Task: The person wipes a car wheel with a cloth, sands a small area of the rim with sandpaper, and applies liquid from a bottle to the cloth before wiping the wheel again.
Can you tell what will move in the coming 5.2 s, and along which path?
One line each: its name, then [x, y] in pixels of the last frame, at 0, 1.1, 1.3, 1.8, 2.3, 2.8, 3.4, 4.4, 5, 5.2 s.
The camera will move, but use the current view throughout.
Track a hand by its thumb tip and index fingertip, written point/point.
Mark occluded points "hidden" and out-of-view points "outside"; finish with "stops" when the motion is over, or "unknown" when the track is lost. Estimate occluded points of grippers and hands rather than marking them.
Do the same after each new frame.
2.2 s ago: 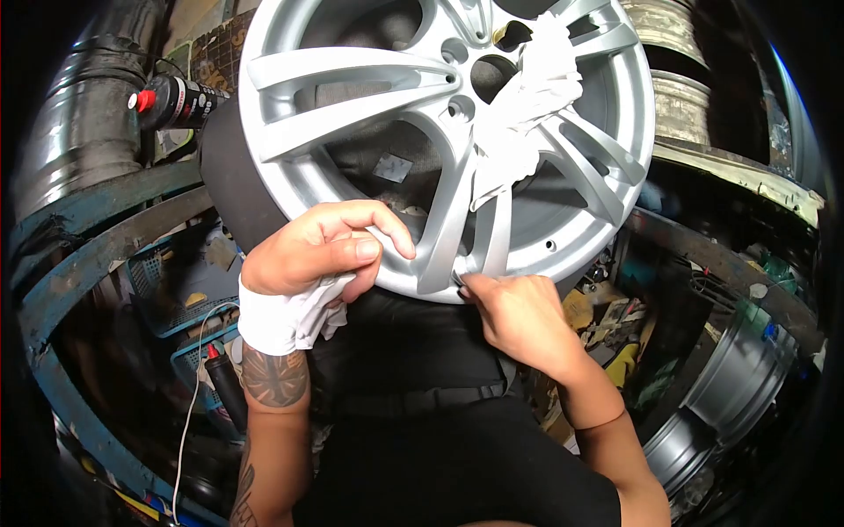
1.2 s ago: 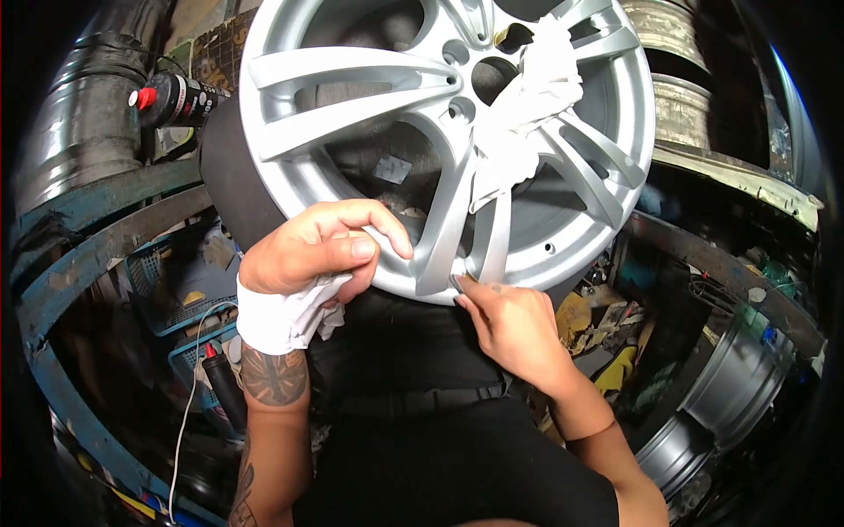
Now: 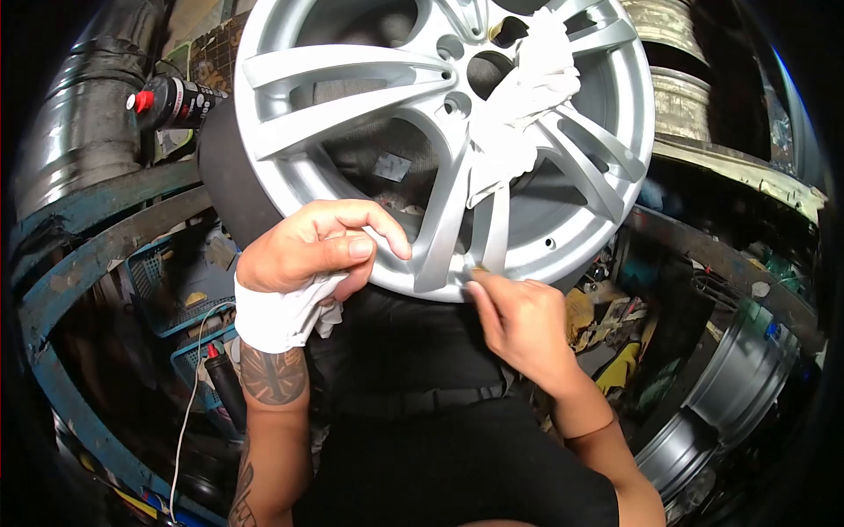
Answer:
crumpled white rag: [316, 303] hidden hidden hidden [370, 346] [216, 319] [216, 308] [309, 378] [376, 340] [371, 344]
yellow sanding block with sandpaper: [472, 273] [454, 277] [454, 277] [470, 275] [476, 299] [318, 286] [221, 276] stops
gray sandpaper piece: hidden hidden hidden hidden hidden hidden hidden [344, 337] [483, 294] [475, 287]
left hand: [373, 243]/[399, 256] [426, 310]/[432, 304] [431, 313]/[438, 305] [451, 373]/[428, 372] [420, 348]/[418, 314] [194, 274]/[185, 275] [184, 259]/[179, 259] [338, 364]/[311, 359] [427, 332]/[420, 326] [415, 334]/[413, 330]
right hand: [478, 295]/[483, 290] [468, 292]/[482, 300] [467, 288]/[477, 294] [469, 289]/[473, 285] [445, 338]/[444, 311] [422, 327]/[406, 302] [335, 368]/[313, 355] [361, 363]/[362, 340] [477, 299]/[483, 285] [474, 293]/[489, 299]

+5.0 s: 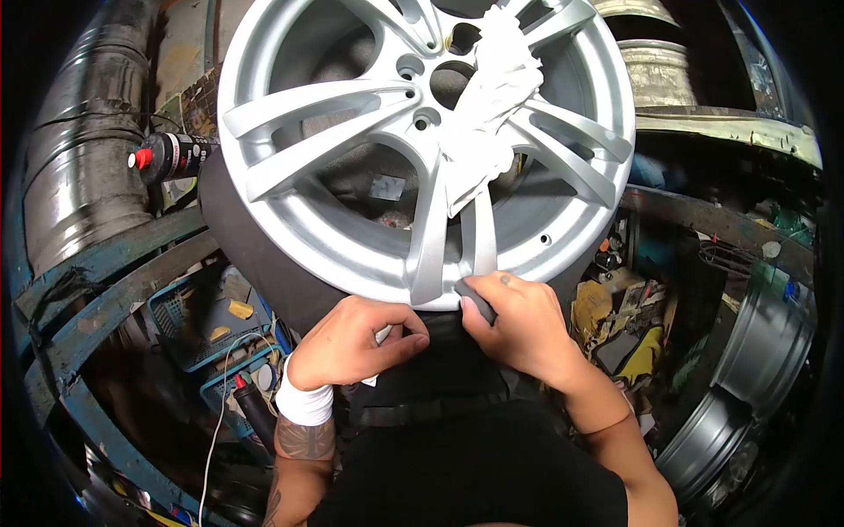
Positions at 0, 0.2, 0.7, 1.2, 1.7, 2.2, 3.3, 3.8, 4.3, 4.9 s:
large white cloth: [489, 108] [489, 108] [489, 108] [489, 108] [489, 108] [489, 108] [488, 96] [491, 182] [490, 273] [473, 253]
crumpled white rag: [376, 353] [374, 358] [377, 360] [379, 361] [395, 354] [367, 371] [331, 280] [464, 314] [423, 318] [226, 236]
gray sandpaper piece: [475, 299] [467, 293] [462, 297] [463, 298] [461, 289] [415, 347] hidden hidden hidden hidden
left hand: [422, 342]/[417, 336] [414, 345]/[413, 341] [427, 348]/[418, 344] [429, 351]/[420, 347] [437, 358]/[430, 354] [403, 365]/[389, 349] [468, 195]/[445, 190] [488, 246]/[478, 243] [494, 273]/[481, 256] [365, 210]/[356, 197]
right hand: [469, 305]/[473, 290] [467, 299]/[483, 304] [469, 295]/[483, 301] [475, 305]/[479, 303] [466, 295]/[481, 299] [441, 363]/[430, 338] [496, 230]/[489, 193] [517, 241]/[496, 199] [574, 246]/[520, 229] [579, 218]/[496, 202]

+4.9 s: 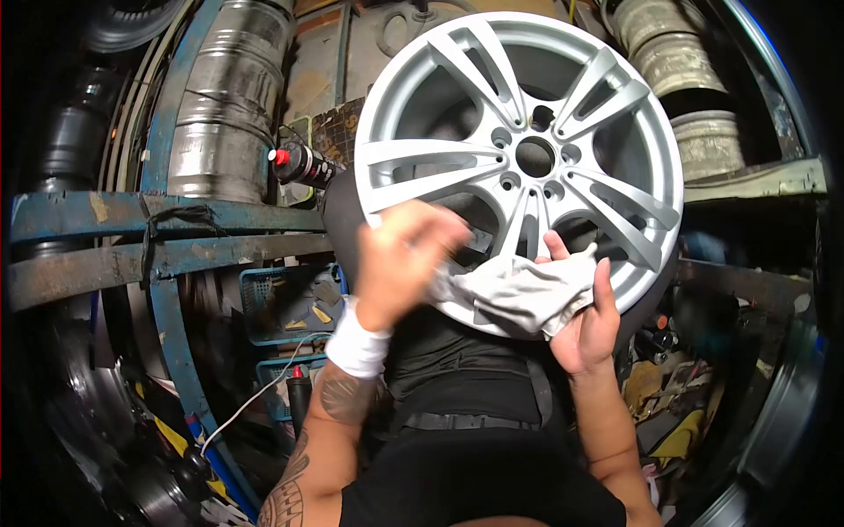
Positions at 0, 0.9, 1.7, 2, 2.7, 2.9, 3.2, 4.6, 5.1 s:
large white cloth: [530, 290] [542, 319] [493, 293] [491, 317] [481, 313] [473, 313] [470, 320] [475, 293] [512, 291]
crumpled white rag: [348, 227] [252, 158] hidden hidden hidden hidden hidden [309, 193] [333, 220]
black bottle with red cap: [303, 165] [300, 153] [364, 172] [359, 202] [317, 192] [317, 195] [281, 184] [313, 151] [325, 149]
left hand: [452, 227]/[448, 218] [317, 166]/[293, 145] [315, 178]/[397, 107] [304, 209]/[380, 132] [264, 214]/[324, 134] [268, 217]/[317, 141] [223, 196]/[261, 136] [279, 130]/[286, 135] [513, 324]/[509, 254]
right hand: [607, 260]/[547, 243] [617, 316]/[587, 291] [514, 284]/[486, 303] [511, 321]/[489, 330] [520, 299]/[483, 297] [509, 295]/[472, 303] [518, 303]/[464, 297] [540, 261]/[489, 258] [564, 277]/[510, 250]

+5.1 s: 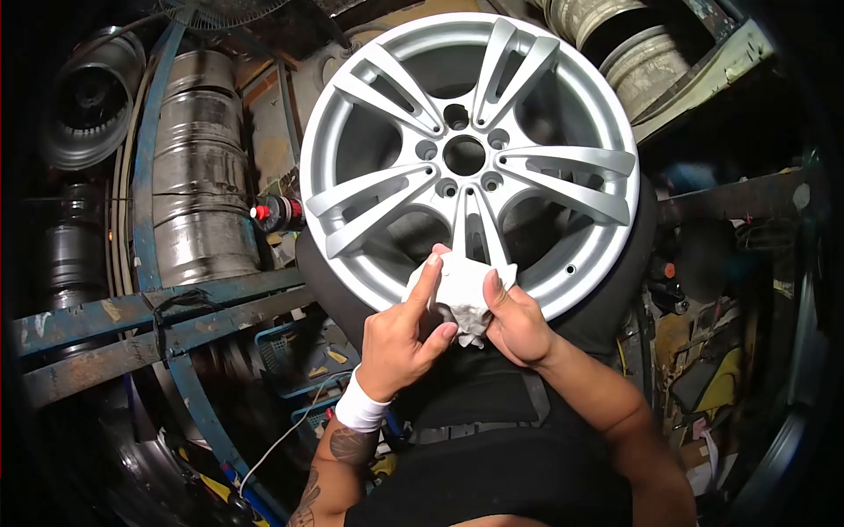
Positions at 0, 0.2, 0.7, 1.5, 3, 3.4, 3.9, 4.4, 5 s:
large white cloth: [466, 292] [462, 294] [444, 287] [459, 300] [483, 331] [480, 329] [485, 335] [480, 321] [483, 331]
crumpled white rag: [307, 271] [321, 286] [375, 338] [369, 340] [395, 365] [353, 296] [364, 279] [365, 277] [384, 274]
left hand: [459, 327]/[436, 262] [456, 318]/[433, 262] [469, 324]/[460, 272] [450, 308]/[447, 269] [393, 355]/[406, 319] [328, 283]/[293, 262] [365, 261]/[325, 229] [338, 254]/[329, 239] [363, 245]/[369, 237]
right hand: [493, 268]/[442, 257] [492, 269]/[439, 258] [491, 267]/[439, 262] [493, 278]/[443, 269] [486, 352]/[499, 331] [490, 355]/[503, 336] [488, 353]/[501, 339] [479, 342]/[497, 328] [488, 353]/[497, 335]

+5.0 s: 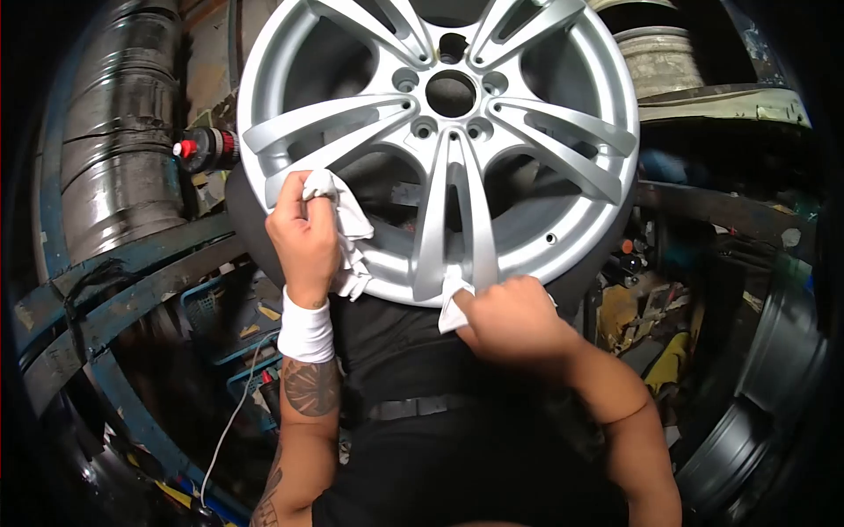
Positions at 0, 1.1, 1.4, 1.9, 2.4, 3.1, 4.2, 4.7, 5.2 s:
large white cloth: [458, 302] [453, 302] [456, 296] [460, 304] [460, 303] [447, 283] [456, 294] [463, 306] [457, 297]
crumpled white rag: [342, 229] [348, 226] [353, 222] [360, 220] [358, 218] [351, 215] [355, 218] [356, 218] [350, 221]
left hand: [316, 192]/[325, 181] [336, 178]/[323, 180] [345, 175]/[330, 176] [358, 171]/[344, 168] [355, 179]/[341, 175] [353, 177]/[342, 175] [356, 178]/[343, 176] [356, 176]/[344, 174] [341, 175]/[334, 184]
right hand: [464, 328]/[473, 307] [462, 319]/[478, 312] [462, 323]/[479, 307] [463, 329]/[481, 325] [467, 328]/[480, 313] [452, 310]/[471, 299] [462, 310]/[480, 303] [469, 322]/[484, 309] [469, 331]/[479, 315]

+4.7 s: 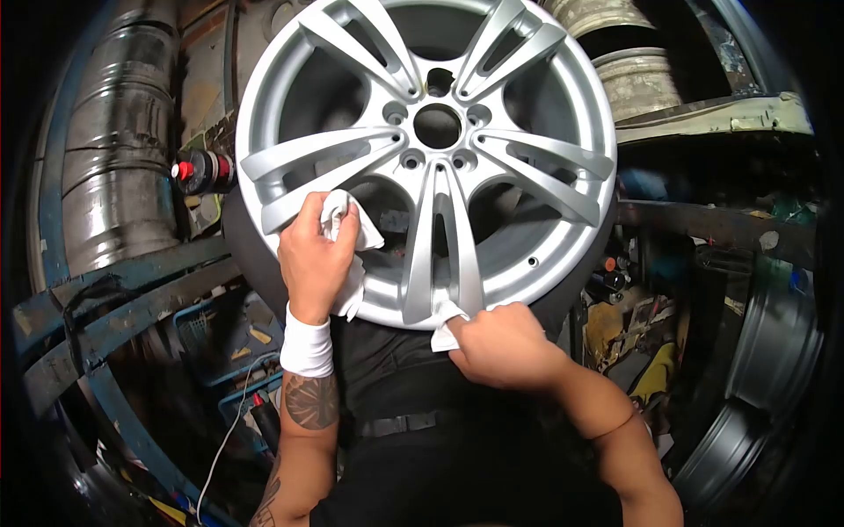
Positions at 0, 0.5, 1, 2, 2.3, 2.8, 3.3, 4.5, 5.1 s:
large white cloth: [451, 327] [445, 319] [440, 315] [495, 332] [508, 300] [508, 287] [506, 279] [487, 293] [457, 324]
crumpled white rag: [350, 245] [344, 248] [371, 193] [446, 293] [448, 311] [442, 323] [456, 309] [450, 347] [486, 424]
left hand: [350, 206]/[338, 203] [336, 205]/[329, 212] [352, 151]/[309, 150] [437, 311]/[436, 294] [460, 332]/[453, 330] [463, 343]/[456, 338] [466, 329]/[463, 320] [437, 359]/[437, 328] [485, 414]/[488, 396]
right hand: [457, 342]/[471, 330] [457, 350]/[466, 335] [446, 336]/[459, 315] [516, 343]/[518, 341] [514, 304]/[510, 302] [508, 286]/[497, 287] [502, 274]/[493, 281] [492, 302]/[488, 295] [469, 361]/[467, 347]

